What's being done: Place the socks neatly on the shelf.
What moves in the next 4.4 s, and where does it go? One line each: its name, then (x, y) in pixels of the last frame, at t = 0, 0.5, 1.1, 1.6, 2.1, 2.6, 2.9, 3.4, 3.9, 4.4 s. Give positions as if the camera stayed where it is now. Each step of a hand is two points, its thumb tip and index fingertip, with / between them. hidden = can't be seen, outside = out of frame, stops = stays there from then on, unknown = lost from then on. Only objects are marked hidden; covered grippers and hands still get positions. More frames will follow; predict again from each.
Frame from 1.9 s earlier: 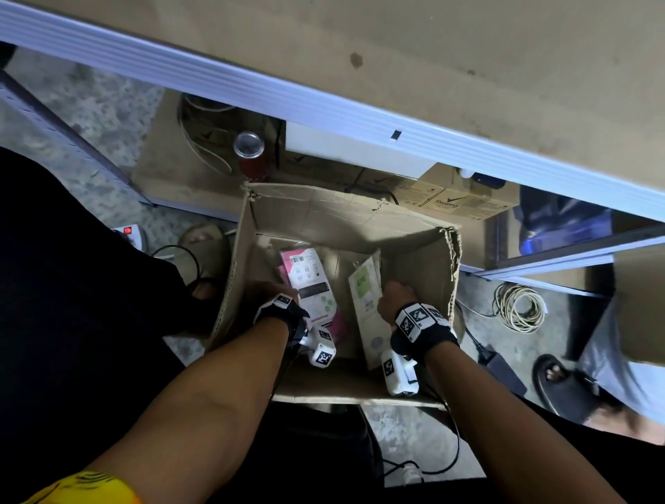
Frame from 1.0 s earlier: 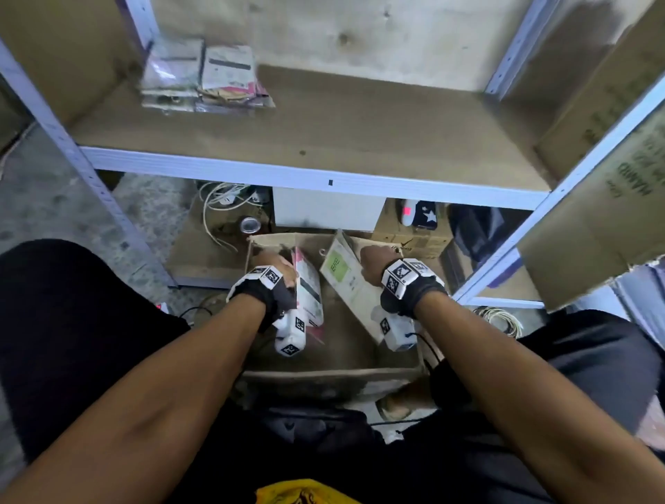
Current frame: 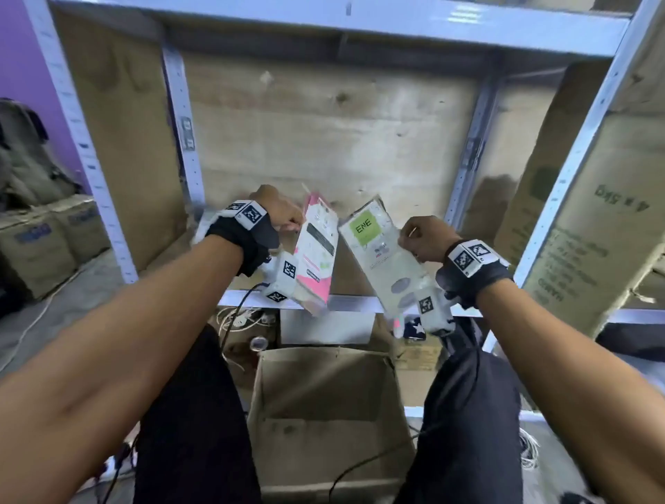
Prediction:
green pack of grey socks: (387, 260) (333, 220) (265, 213) (253, 224) (271, 225) (330, 233) (332, 229) (353, 254) (365, 246) (373, 246)
pink and white sock pack: (316, 249) (268, 227) (219, 230) (220, 237) (229, 225) (210, 225) stops
left hand: (299, 214)/(299, 214) (252, 198)/(255, 199) (201, 208)/(202, 213) (210, 215)/(201, 219) (222, 201)/(217, 205) (307, 204)/(301, 222) (323, 202)/(319, 219) (329, 231)/(326, 233) (356, 245)/(355, 242) (363, 256)/(360, 252)
right hand: (401, 239)/(402, 241) (346, 207)/(349, 210) (276, 209)/(277, 210) (253, 227)/(260, 228) (277, 229)/(280, 230) (332, 233)/(332, 230) (342, 244)/(338, 232) (372, 249)/(375, 244) (377, 257)/(379, 251) (384, 261)/(388, 253)

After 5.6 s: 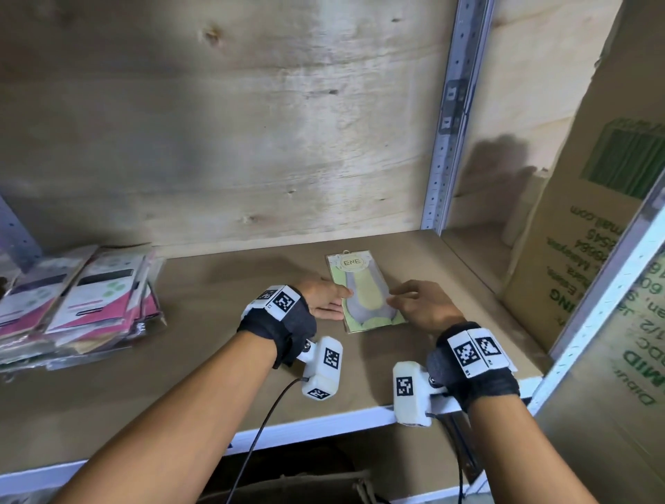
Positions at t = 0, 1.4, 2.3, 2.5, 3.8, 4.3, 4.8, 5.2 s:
green pack of grey socks: (364, 291) (415, 267) (409, 267) stops
pink pack of black socks: (99, 288) (99, 288) (99, 288) (99, 288) (272, 251) (300, 266) (297, 314) (302, 320)
left hand: (354, 293)/(349, 296) (378, 250)/(370, 258) (114, 251)/(121, 264) (65, 268)/(75, 280) (219, 279)/(217, 283) (270, 266)/(276, 270) (245, 240)/(244, 243) (233, 246)/(227, 275)
right hand: (388, 298)/(390, 293) (447, 268)/(441, 267) (201, 286)/(200, 287) (153, 281)/(164, 287) (327, 221)/(287, 253) (302, 283)/(308, 287) (313, 315)/(301, 305) (330, 324)/(327, 317)

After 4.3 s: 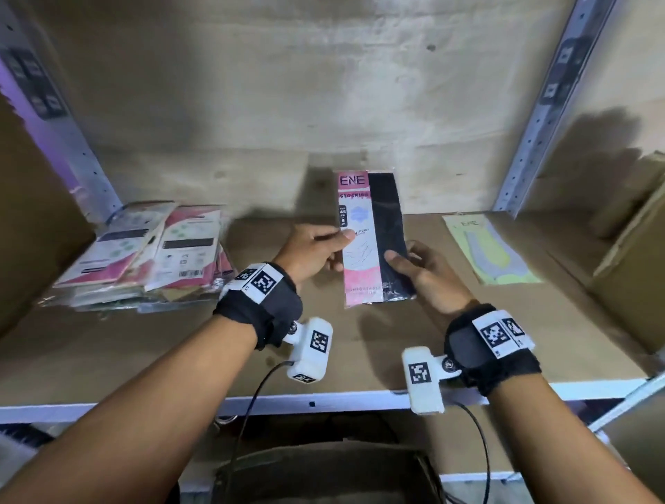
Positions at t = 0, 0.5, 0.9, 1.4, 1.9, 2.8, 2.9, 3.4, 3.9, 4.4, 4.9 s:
pink pack of black socks: (373, 237) (366, 286) (373, 292) (364, 279) (365, 275) (370, 265) (371, 267) (381, 264) (385, 280) (410, 260) (421, 255)
left hand: (352, 234)/(356, 239) (327, 205)/(322, 208) (317, 210)/(310, 239) (314, 210)/(321, 229) (295, 209)/(300, 235) (362, 300)/(357, 293) (361, 304)/(355, 296) (357, 298)/(359, 290) (374, 299)/(365, 298) (406, 285)/(399, 278) (414, 279)/(409, 276)
right hand: (385, 254)/(389, 259) (398, 288)/(381, 276) (414, 298)/(408, 291) (411, 288)/(404, 279) (409, 278)/(407, 276) (395, 286)/(402, 286) (399, 291)/(404, 288) (412, 298)/(415, 289) (419, 298)/(426, 291) (440, 279)/(444, 269) (448, 272)/(453, 264)

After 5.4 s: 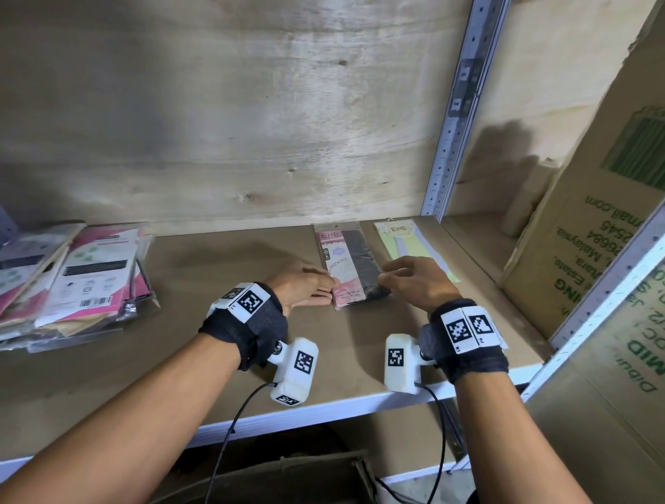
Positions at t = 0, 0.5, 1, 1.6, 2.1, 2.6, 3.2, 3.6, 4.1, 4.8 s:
pink pack of black socks: (351, 265) (339, 256) stops
pink pack of beige socks: (91, 274) (91, 274) (91, 274) (85, 272) (144, 273) (189, 274) (245, 310) (249, 313) (249, 308) (255, 287)
left hand: (338, 287)/(333, 281) (254, 266)/(256, 272) (52, 249)/(72, 265) (21, 268)/(33, 279) (89, 253)/(100, 260) (160, 237)/(167, 239) (178, 232)/(181, 241) (162, 226)/(159, 271) (164, 239)/(177, 251) (242, 279)/(251, 280)
right hand: (379, 276)/(383, 267) (325, 283)/(327, 281) (162, 276)/(166, 277) (99, 293)/(129, 281) (161, 283)/(171, 269) (200, 325)/(213, 281) (283, 306)/(280, 295) (294, 306)/(285, 297) (287, 302)/(279, 294) (277, 279)/(281, 279)

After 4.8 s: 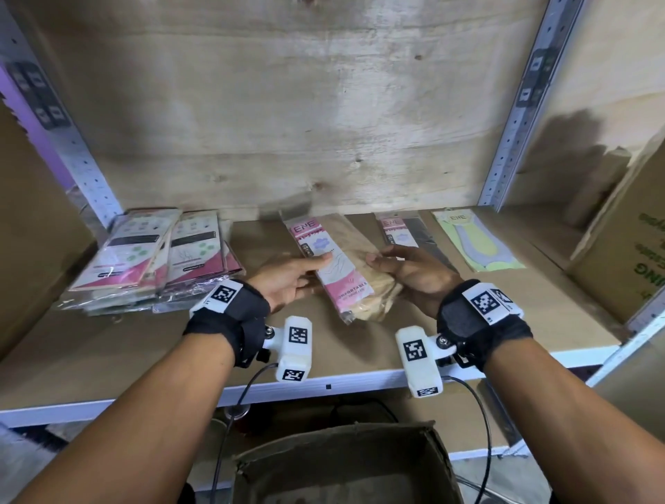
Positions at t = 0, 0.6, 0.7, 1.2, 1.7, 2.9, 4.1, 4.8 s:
pink pack of beige socks: (341, 264) (311, 238) (313, 238) (316, 236) (325, 236) (341, 229) (358, 247) (350, 251)
left hand: (332, 256)/(335, 258) (305, 240)/(304, 241) (308, 240)/(305, 241) (313, 242)/(311, 244) (322, 241)/(321, 241) (359, 259)/(354, 236) (353, 291)/(351, 282) (345, 287)/(328, 274)
right hand: (366, 255)/(365, 257) (368, 264)/(362, 252) (366, 266)/(364, 253) (374, 256)/(378, 242) (370, 251)/(377, 246) (378, 272)/(375, 266) (379, 278)/(386, 278) (376, 276)/(382, 267)

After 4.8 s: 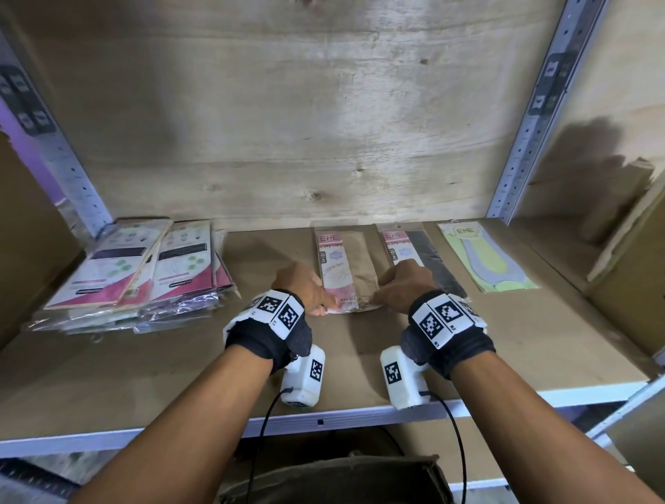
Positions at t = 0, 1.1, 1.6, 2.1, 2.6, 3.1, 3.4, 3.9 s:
pink pack of black socks: (182, 260) (182, 260) (182, 260) (183, 262) (233, 258) (308, 246) (310, 282) (316, 306)
left hand: (342, 307)/(324, 291) (277, 267)/(269, 277) (155, 263)/(152, 273) (133, 270)/(135, 273) (210, 290)/(206, 247) (280, 267)/(274, 264) (294, 284)/(299, 275) (275, 244)/(271, 244)
right hand: (376, 296)/(383, 285) (334, 297)/(331, 292) (234, 272)/(243, 275) (202, 281)/(220, 276) (261, 239)/(253, 241) (379, 203)/(363, 231) (349, 298)/(348, 286) (350, 325)/(343, 311)

